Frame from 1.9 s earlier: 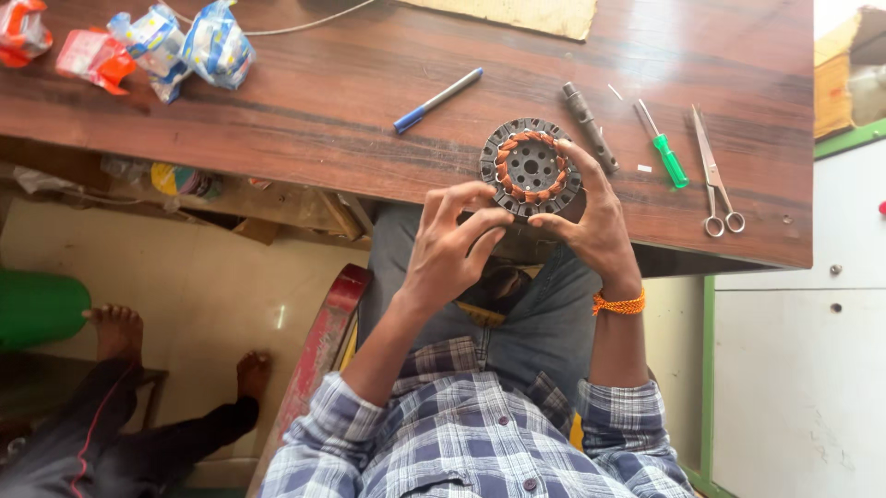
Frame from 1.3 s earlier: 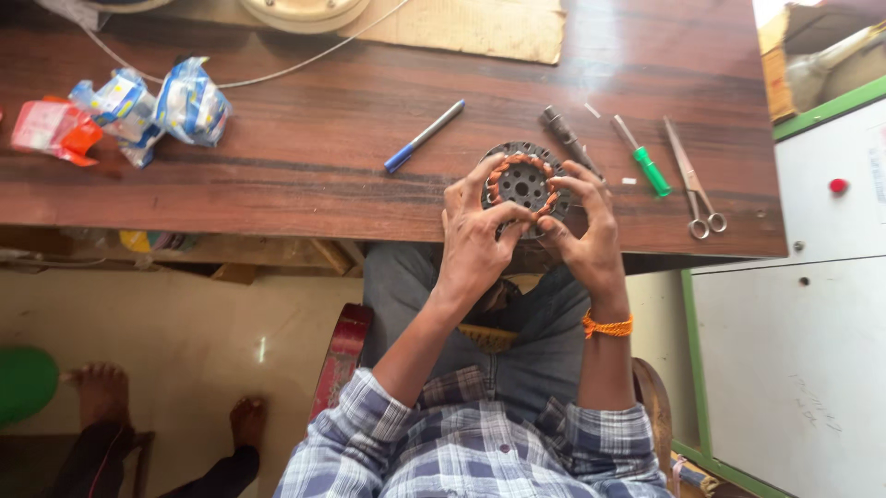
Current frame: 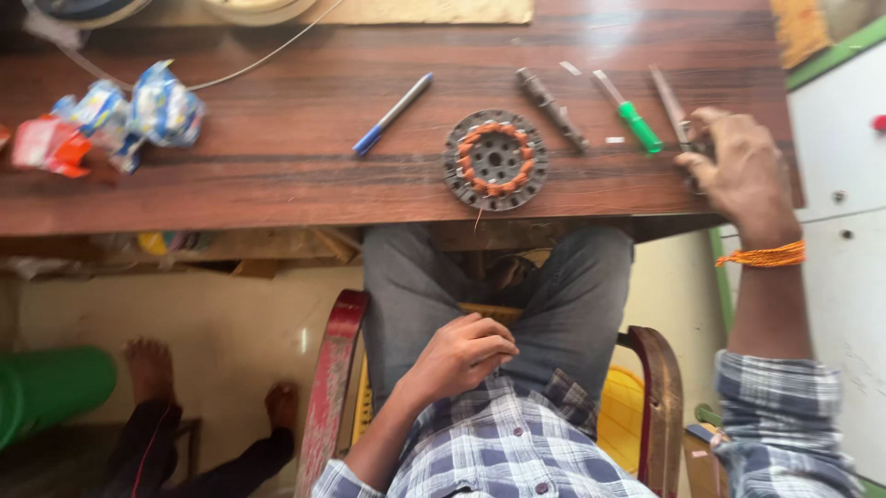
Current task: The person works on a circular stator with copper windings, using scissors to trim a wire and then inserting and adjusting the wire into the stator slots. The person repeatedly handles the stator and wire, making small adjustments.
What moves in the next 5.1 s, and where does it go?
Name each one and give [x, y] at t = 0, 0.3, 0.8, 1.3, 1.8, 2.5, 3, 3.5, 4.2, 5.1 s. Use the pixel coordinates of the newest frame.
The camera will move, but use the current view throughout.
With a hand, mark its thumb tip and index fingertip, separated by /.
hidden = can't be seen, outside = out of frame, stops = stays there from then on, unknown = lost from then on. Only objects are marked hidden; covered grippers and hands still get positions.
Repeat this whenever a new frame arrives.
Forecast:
metal scissors: [682, 131] [700, 148] [605, 381] [548, 301] [496, 246] [489, 289] [530, 285] [486, 263] [499, 254] [482, 286]
left hand: [505, 362]/[507, 354] [526, 346]/[532, 338] [472, 225]/[469, 196] [466, 252]/[476, 239] [462, 268]/[472, 270] [463, 289]/[473, 285] [445, 260]/[439, 254] [455, 269]/[467, 284] [453, 277]/[463, 294] [430, 282]/[448, 293]
right hand: [680, 156]/[700, 114] [702, 168]/[711, 149] [603, 385]/[604, 373] [549, 318]/[541, 297] [509, 255]/[499, 237] [498, 283]/[487, 266] [518, 287]/[513, 273] [492, 262]/[488, 249] [501, 262]/[493, 248] [489, 282]/[479, 269]

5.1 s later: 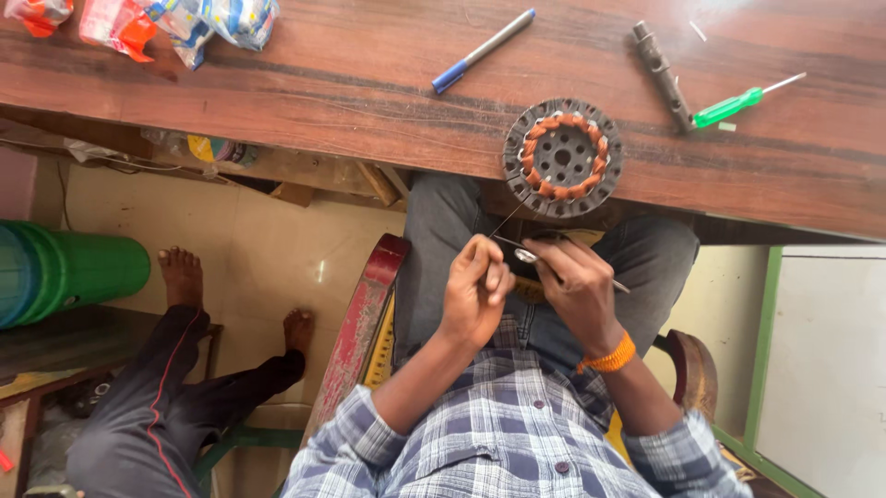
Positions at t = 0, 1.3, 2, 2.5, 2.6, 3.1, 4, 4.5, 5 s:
metal scissors: [533, 259] [529, 235] [535, 264] [564, 310] [561, 308] [552, 307] [519, 232] [521, 226] [614, 252]
left hand: [476, 243]/[492, 258] [504, 230]/[514, 247] [474, 232]/[489, 245] [490, 183]/[465, 127] [481, 175]/[446, 121] [526, 151]/[538, 121] [497, 225]/[512, 226] [494, 240]/[506, 245] [503, 235]/[511, 185]
right hand: [538, 256]/[531, 240] [536, 226]/[528, 208] [537, 260]/[529, 244] [555, 299]/[547, 291] [551, 300]/[542, 291] [542, 298]/[533, 294] [544, 236]/[529, 214] [544, 239]/[525, 216] [596, 250]/[597, 231]

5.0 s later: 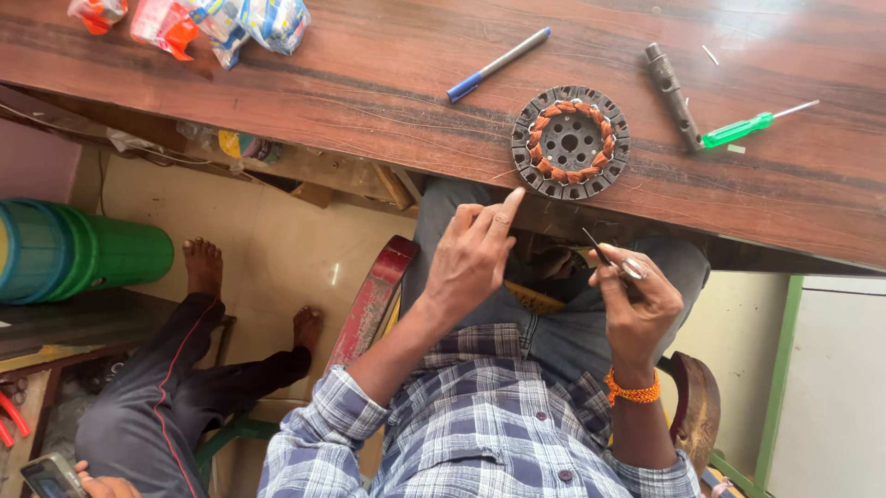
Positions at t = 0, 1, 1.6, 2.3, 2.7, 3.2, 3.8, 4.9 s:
metal scissors: [620, 268] [544, 226] [518, 244] [783, 261] [834, 201] [844, 193] [864, 196] [864, 196]
left hand: [509, 244]/[519, 195] [496, 234]/[504, 251] [492, 236]/[502, 253] [479, 220]/[498, 203] [542, 103]/[612, 109] [491, 185]/[628, 157] [538, 202]/[623, 122] [590, 168]/[655, 120]
right hand: [601, 264]/[603, 246] [553, 242]/[539, 218] [541, 244]/[528, 226] [755, 272]/[751, 259] [861, 138]/[855, 132] outside/[875, 102] outside [600, 143]/[604, 136]

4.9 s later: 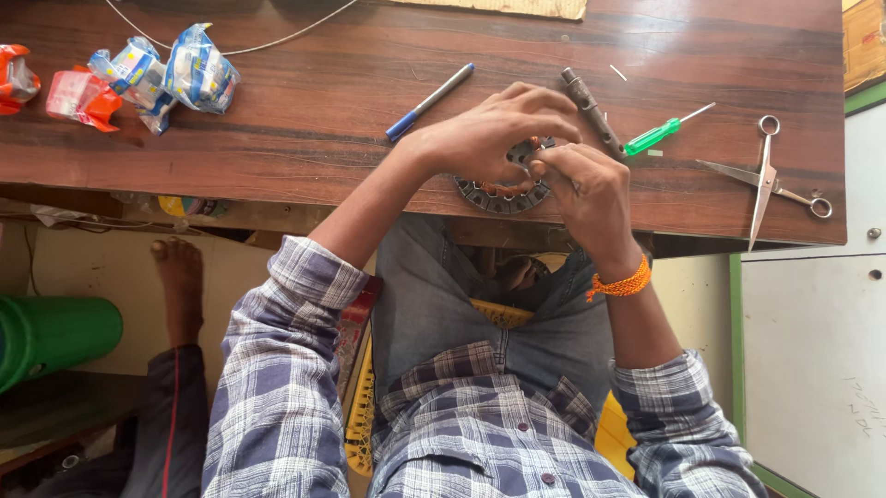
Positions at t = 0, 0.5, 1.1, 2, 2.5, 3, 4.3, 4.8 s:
left hand: [532, 184]/[582, 134] [531, 155]/[570, 106] [550, 173]/[560, 170] [550, 168]/[551, 161] [549, 164]/[559, 150] [547, 163]/[549, 159] [544, 167]/[540, 163] [542, 167]/[539, 163]
right hand: [536, 162]/[538, 155] [579, 170]/[579, 159] [568, 163]/[570, 160] [544, 157]/[558, 153] [558, 150]/[567, 153] [562, 158]/[584, 125] [573, 153]/[578, 131] [562, 158]/[557, 174]

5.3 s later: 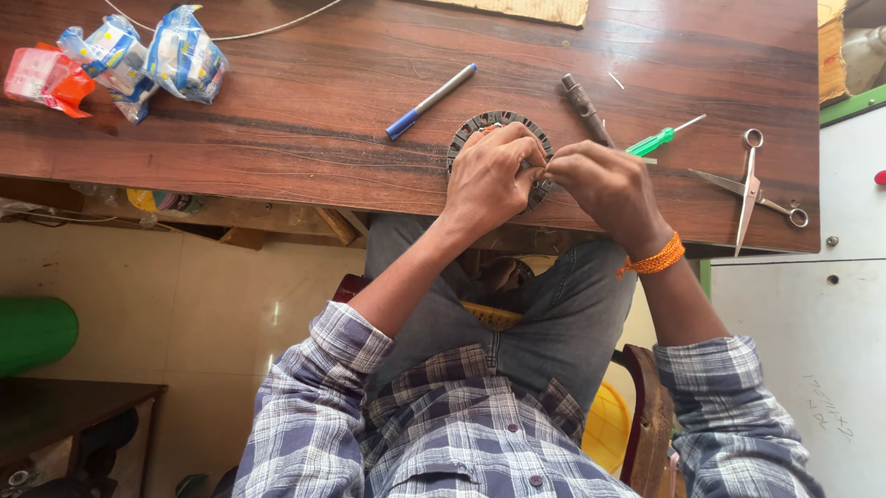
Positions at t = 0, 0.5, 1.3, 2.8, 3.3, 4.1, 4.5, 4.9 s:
right hand: [548, 174]/[553, 166] [577, 149]/[579, 139] [567, 166]/[568, 151] [554, 170]/[557, 159] [577, 139]/[568, 139] [573, 153]/[560, 153] [551, 168]/[556, 165] [566, 165]/[566, 148]

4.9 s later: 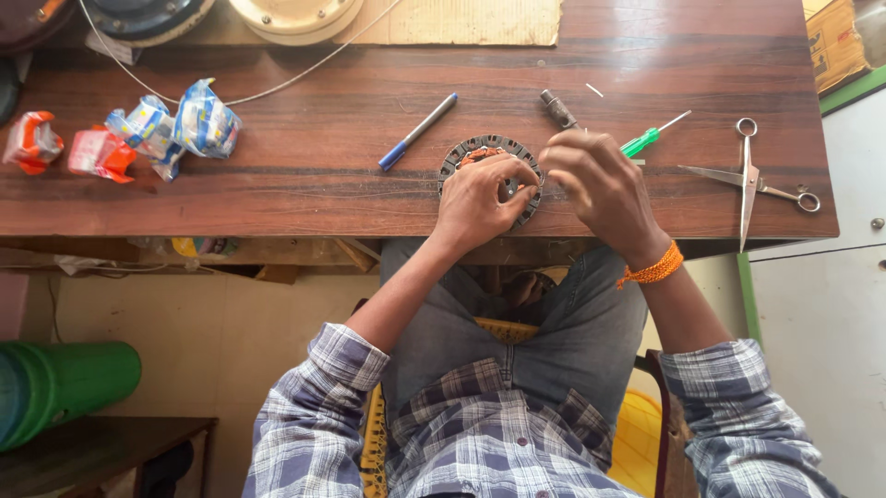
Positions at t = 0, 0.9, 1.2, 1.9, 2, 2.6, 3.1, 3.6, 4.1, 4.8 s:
right hand: [553, 176]/[551, 160] [541, 185]/[539, 174] [543, 190]/[542, 182] [551, 191]/[549, 176] [550, 192]/[548, 179] [557, 181]/[546, 199] [543, 184]/[545, 185] [558, 192]/[559, 182] [545, 188]/[551, 181] [549, 195]/[553, 186]

